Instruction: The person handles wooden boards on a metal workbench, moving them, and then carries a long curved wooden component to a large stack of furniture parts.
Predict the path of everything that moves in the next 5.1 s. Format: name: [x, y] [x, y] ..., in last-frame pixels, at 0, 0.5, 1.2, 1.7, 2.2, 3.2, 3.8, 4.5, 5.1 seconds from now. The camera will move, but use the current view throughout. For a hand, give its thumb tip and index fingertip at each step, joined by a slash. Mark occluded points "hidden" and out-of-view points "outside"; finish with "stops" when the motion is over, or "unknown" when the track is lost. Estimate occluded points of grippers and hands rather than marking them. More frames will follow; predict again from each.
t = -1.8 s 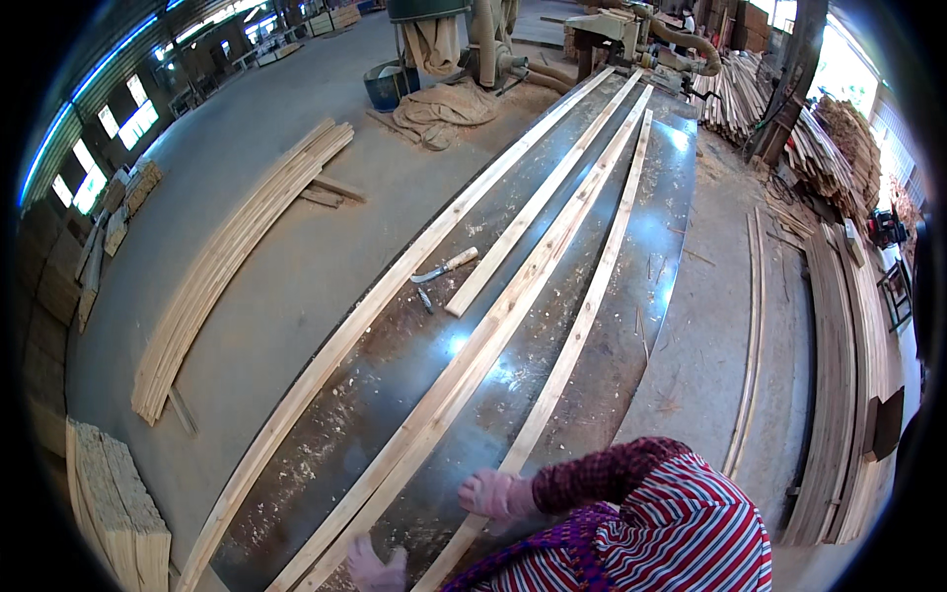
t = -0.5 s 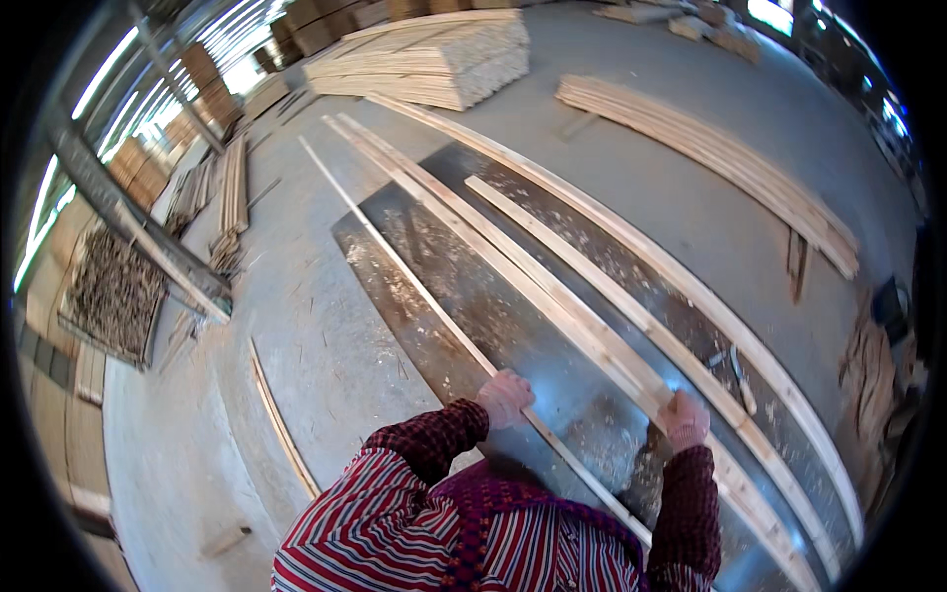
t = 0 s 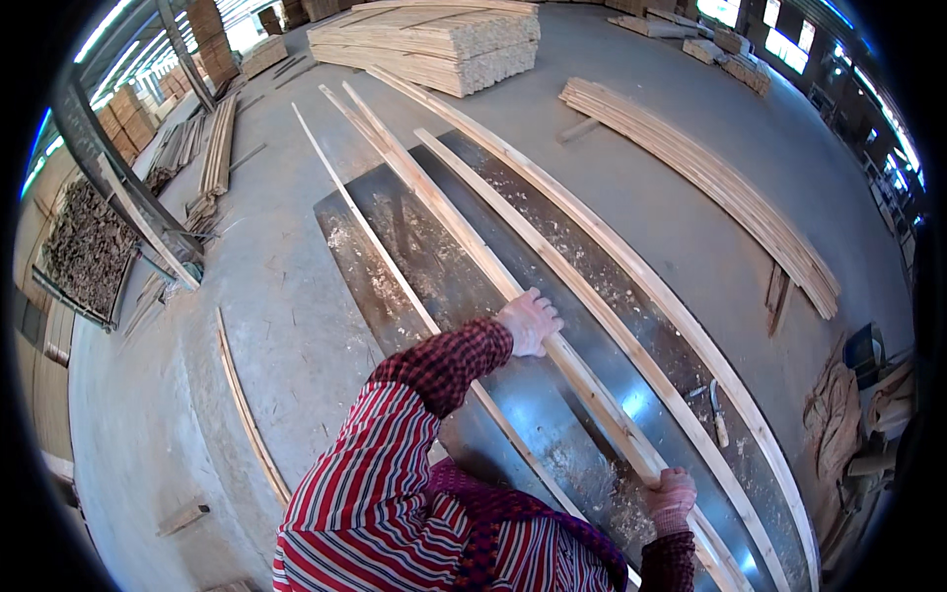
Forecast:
long pale wooden strip: [503, 425] [503, 425] [575, 493] [559, 506] [570, 538] [631, 580] [604, 566] [631, 571] [647, 578]
long pale wooden strip: [584, 391] [536, 433] [564, 488] [539, 491] [576, 518] [608, 567] [582, 547] [602, 542] [629, 552]
long pale wooden strip: [595, 382] [595, 382] [595, 382] [635, 469] [595, 505] [643, 570] [613, 554] [641, 563] [660, 573]
long pale wooden strip: [629, 343] [629, 343] [629, 343] [629, 343] [629, 343] [695, 443] [624, 525] [626, 544] [649, 554]
left hand: [539, 353]/[548, 325] [483, 382]/[483, 364] [508, 444]/[518, 422] [473, 463]/[474, 437] [522, 486]/[524, 460] [486, 473]/[505, 437] [476, 458]/[495, 426] [487, 461]/[519, 431] [477, 411]/[497, 382]
right hand: [646, 486]/[658, 483] [583, 505]/[600, 503] [624, 503]/[631, 501] [577, 462]/[583, 452] [620, 524]/[639, 519] [632, 391]/[641, 381] [551, 466]/[557, 460] [569, 514]/[589, 506] [591, 552]/[619, 524]

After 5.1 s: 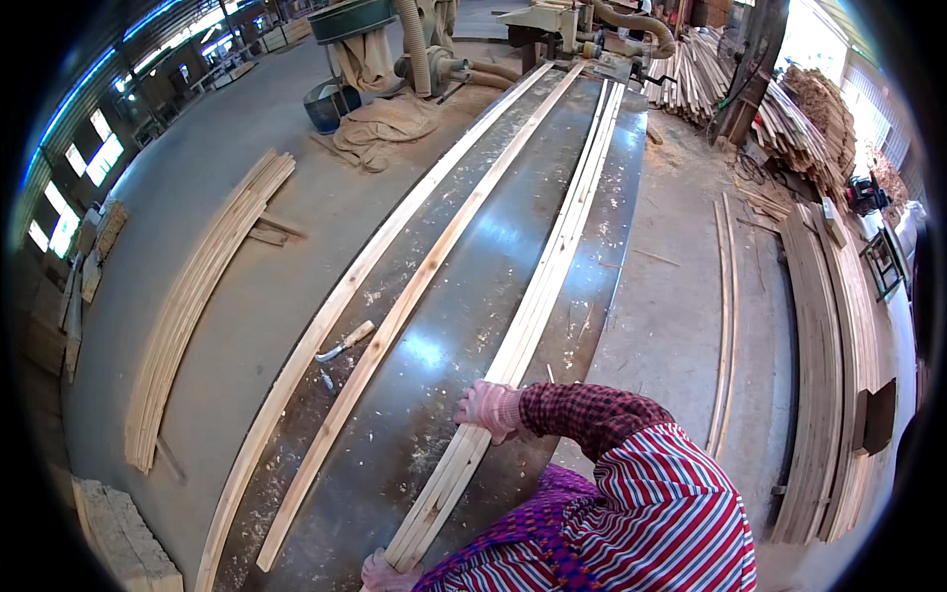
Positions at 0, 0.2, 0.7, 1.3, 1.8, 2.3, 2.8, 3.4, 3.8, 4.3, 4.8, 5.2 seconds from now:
long pale wooden strip: [511, 379] [527, 356] [533, 348] [533, 348] [522, 405] [520, 442] [527, 428] [494, 462] [498, 425] [492, 444] [474, 470] [473, 459]
long pale wooden strip: [505, 376] [521, 354] [527, 345] [527, 345] [515, 401] [514, 438] [521, 424] [487, 460] [491, 421] [486, 440] [465, 468] [465, 457]
long pale wooden strip: [499, 373] [515, 351] [521, 342] [520, 343] [505, 400] [498, 435] [508, 418] [476, 458] [483, 418] [472, 436] [452, 470] [455, 460]
long pale wooden strip: [493, 370] [508, 348] [513, 340] [511, 343] [487, 400] [476, 432] [492, 411] [461, 452] [471, 412] [447, 432] [432, 487] [440, 480]
long pale wooden strip: [419, 281] [419, 281] [419, 281] [419, 281] [419, 281] [419, 281] [318, 320] [388, 383] [432, 381] [410, 426] [397, 522] [412, 531]
left hand: [406, 559]/[375, 546] [428, 553]/[394, 542] [441, 521]/[409, 511] [450, 532]/[408, 518] [457, 533]/[416, 521] [468, 541]/[426, 529] [460, 538]/[420, 530] [456, 540]/[406, 529] [450, 536]/[397, 522] [449, 525]/[404, 507] [454, 511]/[409, 498] [455, 512]/[406, 493]
right hand: [501, 435]/[466, 417] [514, 421]/[474, 403] [523, 411]/[488, 390] [522, 416]/[483, 389] [445, 333]/[446, 318] [371, 335]/[372, 326] [380, 382]/[377, 369] [419, 464]/[413, 454] [457, 422]/[453, 408] [451, 397]/[470, 388] [453, 373]/[472, 366] [452, 365]/[464, 359]

